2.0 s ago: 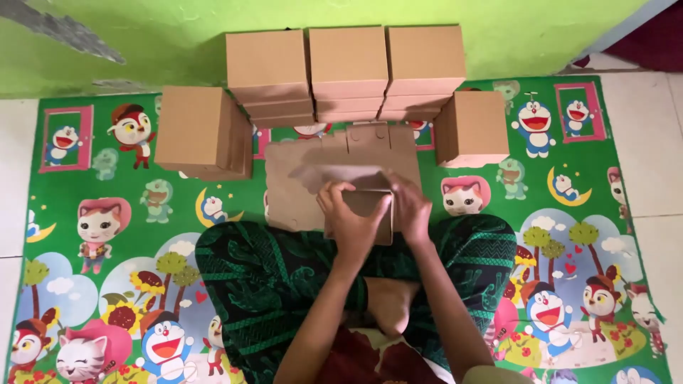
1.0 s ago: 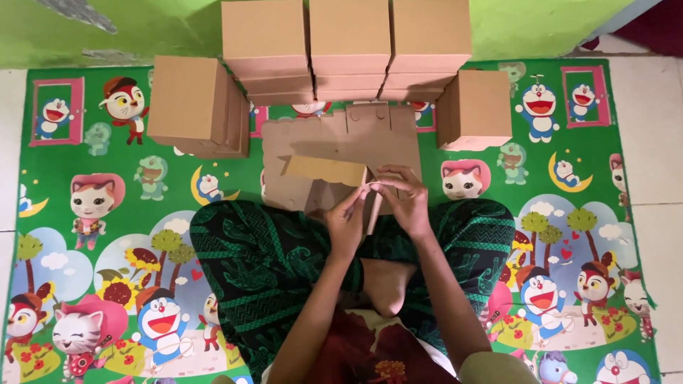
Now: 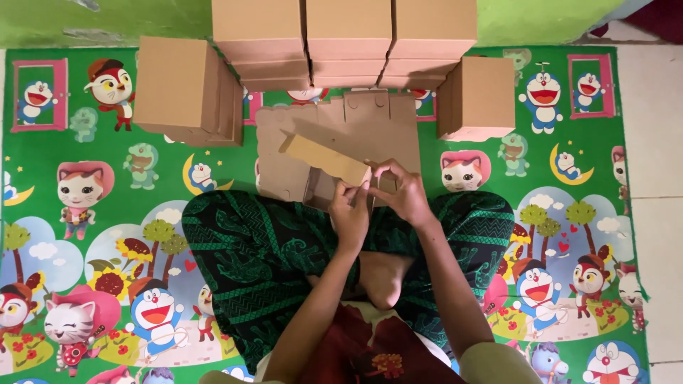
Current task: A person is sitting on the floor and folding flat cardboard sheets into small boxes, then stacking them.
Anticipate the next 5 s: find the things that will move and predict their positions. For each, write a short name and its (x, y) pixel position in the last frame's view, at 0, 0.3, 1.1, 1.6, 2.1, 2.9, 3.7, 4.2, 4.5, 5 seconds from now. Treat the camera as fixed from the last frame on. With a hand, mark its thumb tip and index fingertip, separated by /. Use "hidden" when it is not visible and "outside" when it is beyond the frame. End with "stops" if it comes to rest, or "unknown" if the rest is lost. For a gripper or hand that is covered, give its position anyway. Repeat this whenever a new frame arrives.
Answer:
small brown cardboard box: (333, 176) (335, 178) (339, 182) (339, 170) (339, 163) (339, 166) (336, 167) (339, 145) (346, 147) (344, 165)
left hand: (366, 187)/(364, 186) (372, 183)/(350, 168) (311, 194)/(294, 190) (337, 210)/(304, 185) (349, 223)/(348, 220) (351, 229)/(349, 214) (343, 223)/(347, 221) (312, 202)/(323, 187) (317, 172)/(294, 166) (310, 167)/(312, 170)
right hand: (364, 191)/(371, 176) (372, 188)/(382, 168) (338, 178)/(356, 183) (363, 224)/(358, 223) (360, 224)/(360, 224) (352, 230)/(352, 225) (352, 225)/(352, 217) (380, 173)/(380, 169) (327, 189)/(328, 178) (379, 171)/(386, 146)

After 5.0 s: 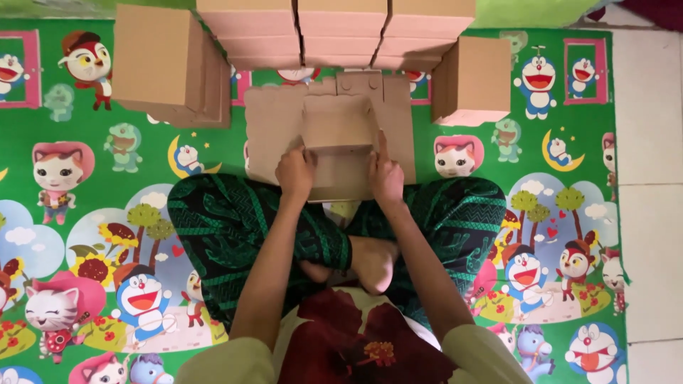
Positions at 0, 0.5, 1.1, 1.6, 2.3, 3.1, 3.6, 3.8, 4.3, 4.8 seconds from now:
small brown cardboard box: (340, 149) (342, 155) (342, 145) (337, 142) (337, 148) (338, 148) (254, 16) outside outside outside
left hand: (305, 151)/(307, 153) (311, 188)/(300, 172) (309, 109)/(306, 123) (294, 141)/(296, 117) (297, 152)/(292, 166) (314, 165)/(304, 159) (205, 37)/(215, 44) outside outside (300, 18)/outside
right hand: (375, 155)/(383, 129) (376, 191)/(382, 155) (375, 110)/(376, 114) (379, 136)/(371, 114) (377, 152)/(376, 132) (359, 160)/(370, 143) (395, 157)/(389, 149) (388, 160)/(381, 153) (378, 163)/(373, 156) (383, 166)/(381, 154)

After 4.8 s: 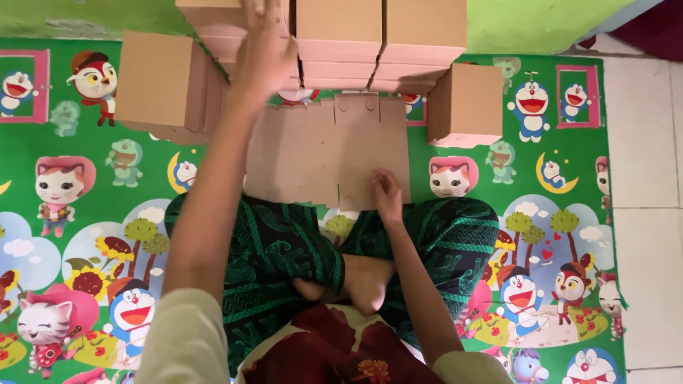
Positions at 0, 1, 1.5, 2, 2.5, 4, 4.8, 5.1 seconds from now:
small brown cardboard box: (229, 11) outside stops
flat die-cut cardboard sheet: (328, 151) (320, 153) (322, 155) (323, 152) (300, 150) (302, 155) (298, 155) (313, 151)
left hand: (288, 42)/outside (305, 195)/(261, 158) (304, 197)/(260, 155) (307, 195)/(260, 156) (305, 193)/(258, 154) (307, 198)/(284, 151) (276, 168)/(280, 148) (310, 192)/(294, 154)
right hand: (375, 183)/(373, 171) (361, 173)/(360, 154) (369, 146)/(371, 127) (372, 178)/(387, 172) (311, 172)/(322, 150) (319, 206)/(318, 185) (304, 165)/(297, 151) (320, 211)/(316, 196)

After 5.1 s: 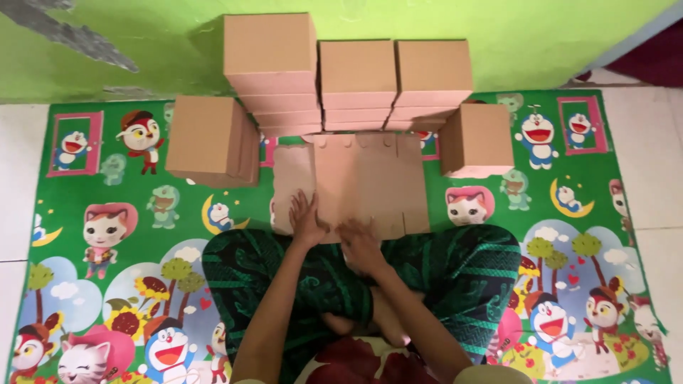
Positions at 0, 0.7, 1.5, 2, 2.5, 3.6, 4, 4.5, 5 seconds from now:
flat die-cut cardboard sheet: (333, 188) (345, 190) (348, 189) (352, 183) (350, 184) (372, 184) (378, 184) (367, 183) (356, 186)
left hand: (331, 226)/(315, 191) (295, 202)/(271, 198) (318, 161)/(304, 149) (308, 208)/(295, 197) (305, 207)/(295, 205) (367, 183)/(363, 166) (354, 196)/(349, 174) (354, 256)/(340, 234) (357, 256)/(352, 260)
right hand: (342, 244)/(338, 229) (392, 229)/(391, 184) (389, 228)/(390, 175) (393, 223)/(394, 171) (390, 224)/(390, 171) (391, 225)/(381, 177) (394, 225)/(380, 177) (391, 223)/(381, 171) (351, 223)/(332, 200)

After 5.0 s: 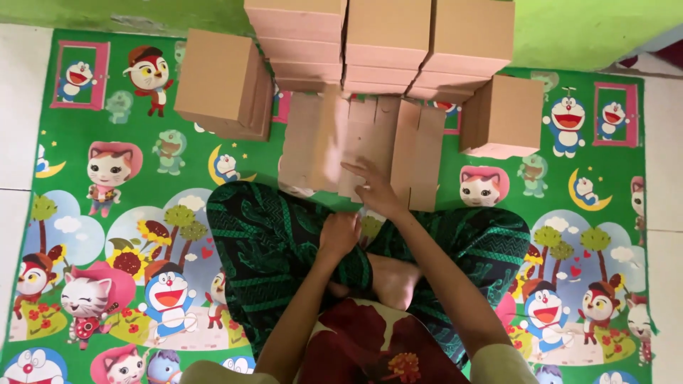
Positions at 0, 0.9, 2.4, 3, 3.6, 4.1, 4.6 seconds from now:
left hand: (360, 221)/(354, 225) (369, 213)/(370, 187) (373, 209)/(374, 184) (375, 207)/(374, 181) (385, 180)/(381, 181) (386, 175)/(393, 159) (385, 178)/(385, 163)
right hand: (358, 187)/(342, 160) (425, 191)/(425, 184) (430, 187)/(428, 186) (437, 184)/(433, 178) (437, 176)/(415, 193) (382, 182)/(394, 161) (390, 179)/(399, 161)

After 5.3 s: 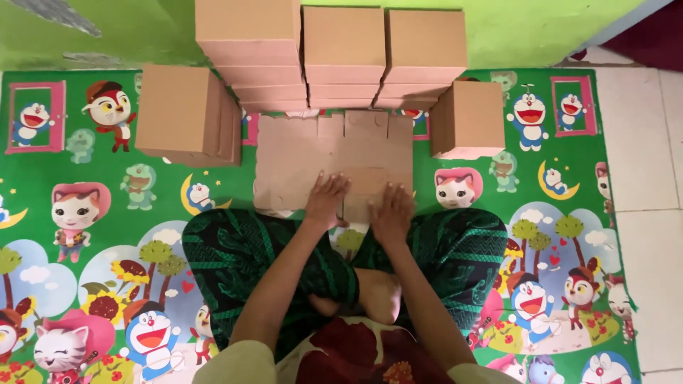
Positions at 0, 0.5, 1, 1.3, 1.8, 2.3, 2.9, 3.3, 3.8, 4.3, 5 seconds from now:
left hand: (349, 225)/(350, 180) (347, 224)/(343, 183) (325, 212)/(330, 188) (326, 206)/(327, 199) (321, 212)/(325, 199) (320, 209)/(325, 195) (329, 214)/(333, 181) (331, 203)/(335, 192) (332, 209)/(336, 185) (330, 203)/(333, 182) (331, 195)/(338, 190)
right hand: (371, 203)/(387, 183) (371, 204)/(378, 192) (357, 205)/(356, 184) (357, 204)/(356, 184) (357, 202)/(357, 184) (341, 211)/(360, 183) (344, 200)/(364, 182) (345, 191)/(364, 178) (357, 193)/(367, 181) stops

